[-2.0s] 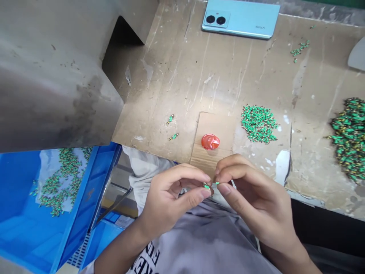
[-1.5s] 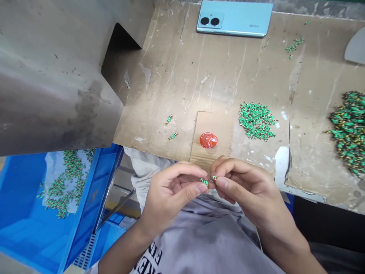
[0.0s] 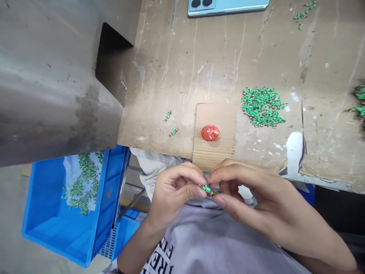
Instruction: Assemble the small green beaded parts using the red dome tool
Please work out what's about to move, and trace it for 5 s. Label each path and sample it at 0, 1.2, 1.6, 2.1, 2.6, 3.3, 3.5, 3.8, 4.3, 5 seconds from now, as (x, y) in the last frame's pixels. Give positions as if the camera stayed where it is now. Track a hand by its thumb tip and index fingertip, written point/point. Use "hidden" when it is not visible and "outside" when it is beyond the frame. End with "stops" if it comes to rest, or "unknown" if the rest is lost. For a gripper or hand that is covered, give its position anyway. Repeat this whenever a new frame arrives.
green and gold beaded body: (205, 188) (206, 196) (207, 202) (208, 205) (206, 208) (205, 212) (206, 211) (209, 202) (213, 205) (213, 199)
small green bead pin: (209, 191) (211, 197) (212, 204) (211, 207) (208, 210) (209, 214) (209, 212) (212, 209) (216, 204) (215, 199)
left hand: (207, 194)/(202, 185) (217, 212)/(203, 197) (218, 214)/(204, 206) (209, 202)/(206, 209) (201, 200)/(205, 214) (213, 213)/(198, 214) (211, 204)/(200, 215) (218, 207)/(208, 207) (222, 215)/(214, 205) (207, 198)/(217, 201)
right hand: (212, 197)/(208, 193) (206, 197)/(215, 205) (212, 208)/(212, 212) (215, 208)/(211, 220) (210, 212)/(210, 225) (211, 214)/(210, 224) (211, 209)/(210, 224) (220, 208)/(209, 221) (223, 208)/(216, 220) (219, 205)/(220, 221)

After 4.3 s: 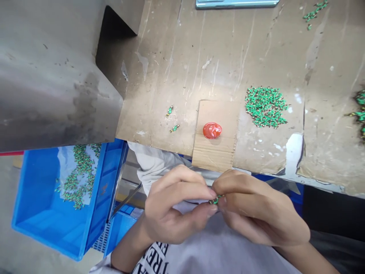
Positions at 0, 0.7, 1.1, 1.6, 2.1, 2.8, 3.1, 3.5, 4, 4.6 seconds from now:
green and gold beaded body: (213, 202) (213, 195) (209, 191) (211, 183) (212, 189) (213, 200) (211, 201) (210, 200) (212, 205) (213, 207)
small green bead pin: (217, 200) (216, 195) (212, 191) (213, 183) (217, 189) hidden hidden hidden hidden hidden
left hand: (223, 212)/(215, 202) (207, 195)/(218, 198) (201, 190)/(211, 194) (202, 184)/(213, 187) (211, 191)/(210, 193) (211, 202)/(209, 203) (210, 204)/(206, 204) (209, 204)/(205, 204) (210, 211)/(208, 211) (213, 213)/(207, 213)
right hand: (223, 205)/(216, 216) (218, 202)/(220, 217) (217, 197)/(216, 214) (208, 189)/(206, 183) (206, 191)/(211, 192) (206, 198)/(220, 207) (207, 203)/(220, 210) (206, 202)/(221, 208) (211, 210)/(220, 215) (211, 214)/(219, 215)

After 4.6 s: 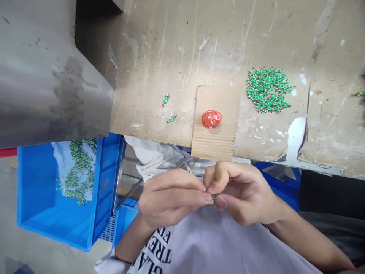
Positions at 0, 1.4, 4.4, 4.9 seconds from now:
left hand: (214, 203)/(208, 203) (219, 199)/(211, 195) unknown
right hand: (212, 203)/(220, 204) (218, 198)/(215, 194) unknown

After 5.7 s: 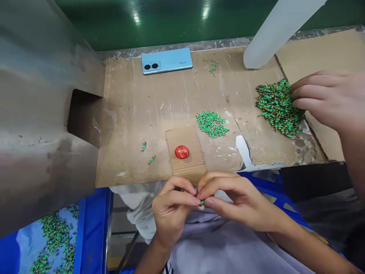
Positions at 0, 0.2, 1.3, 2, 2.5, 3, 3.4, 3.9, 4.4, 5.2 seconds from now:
green and gold beaded body: (202, 202) (205, 202) (218, 215) hidden hidden hidden hidden hidden hidden hidden
green and gold beaded body: (152, 160) (152, 160) (152, 160) (152, 160) (154, 165) (157, 173) (179, 185) (195, 184) (192, 184) (171, 170)
small green bead pin: hidden hidden hidden hidden hidden hidden (213, 161) hidden hidden (192, 154)
left hand: (205, 200)/(203, 204) (204, 201)/(201, 205) (209, 215)/(214, 224) (156, 164)/(153, 153) (152, 163)/(155, 161) (159, 172)/(161, 163) (188, 185)/(187, 182) (191, 184)/(197, 185) (192, 185)/(192, 189) (178, 172)/(177, 165)
right hand: (205, 202)/(198, 206) (205, 202)/(200, 207) (219, 219)/(215, 221) (275, 120)/(278, 119) (231, 131)/(227, 130) (238, 130)/(237, 129) (218, 159)/(219, 159) (206, 187)/(198, 193) (200, 187)/(192, 187) (196, 154)/(195, 153)

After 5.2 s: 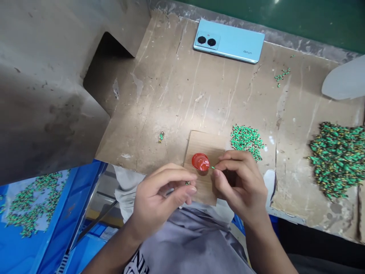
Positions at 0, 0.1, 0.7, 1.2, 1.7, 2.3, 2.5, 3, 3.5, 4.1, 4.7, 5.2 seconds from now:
green and gold beaded body: (188, 183) (184, 179) (180, 179) (182, 182) (192, 199) (207, 224) (208, 230) (210, 236) (210, 234) (206, 233) stops
small green bead pin: (212, 168) (210, 167) (210, 168) (215, 166) (222, 170) (214, 221) (211, 224) (213, 237) (212, 235) stops
left hand: (193, 188)/(198, 182) (188, 184)/(192, 173) (183, 181)/(190, 176) (184, 186)/(189, 182) (198, 190)/(207, 190) (217, 231)/(208, 223) (218, 241)/(211, 232) (219, 243)/(217, 237) (217, 238)/(213, 234) (211, 238)/(209, 233) (214, 241)/(209, 236) (216, 249)/(205, 237)
right hand: (216, 169)/(217, 171) (213, 167)/(213, 168) (212, 167)/(213, 169) (218, 167)/(218, 170) (225, 172)/(224, 174) (216, 220)/(214, 226) (214, 223)/(211, 230) (215, 227)/(214, 240) (215, 226)/(211, 237) (212, 233)/(207, 239) (207, 221)/(207, 231) (208, 238)/(210, 237)

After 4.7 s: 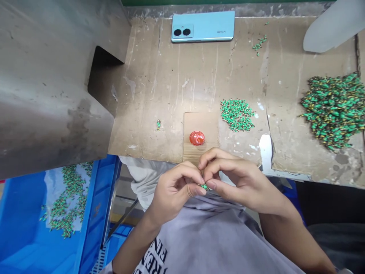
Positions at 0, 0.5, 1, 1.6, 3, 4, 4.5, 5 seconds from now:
green and gold beaded body: (204, 186) (203, 186) (204, 188) (204, 189) (207, 190) (209, 198) (207, 199) (206, 197)
small green bead pin: (206, 188) (206, 188) (208, 188) (206, 189) (212, 188) (212, 197) (210, 196) (208, 196)
left hand: (210, 192)/(206, 188) (212, 195)/(203, 189) (217, 201)/(203, 187) (201, 191)/(204, 188) (207, 195)/(204, 187) (211, 205)/(203, 206) (206, 201)/(204, 208) (210, 205)/(201, 199)
right hand: (205, 181)/(205, 187) (207, 191)/(207, 190) (209, 193)/(206, 193) (213, 189)/(205, 194) (207, 194)/(201, 198) (211, 201)/(199, 208) (204, 202)/(200, 211) (203, 199)/(196, 206)

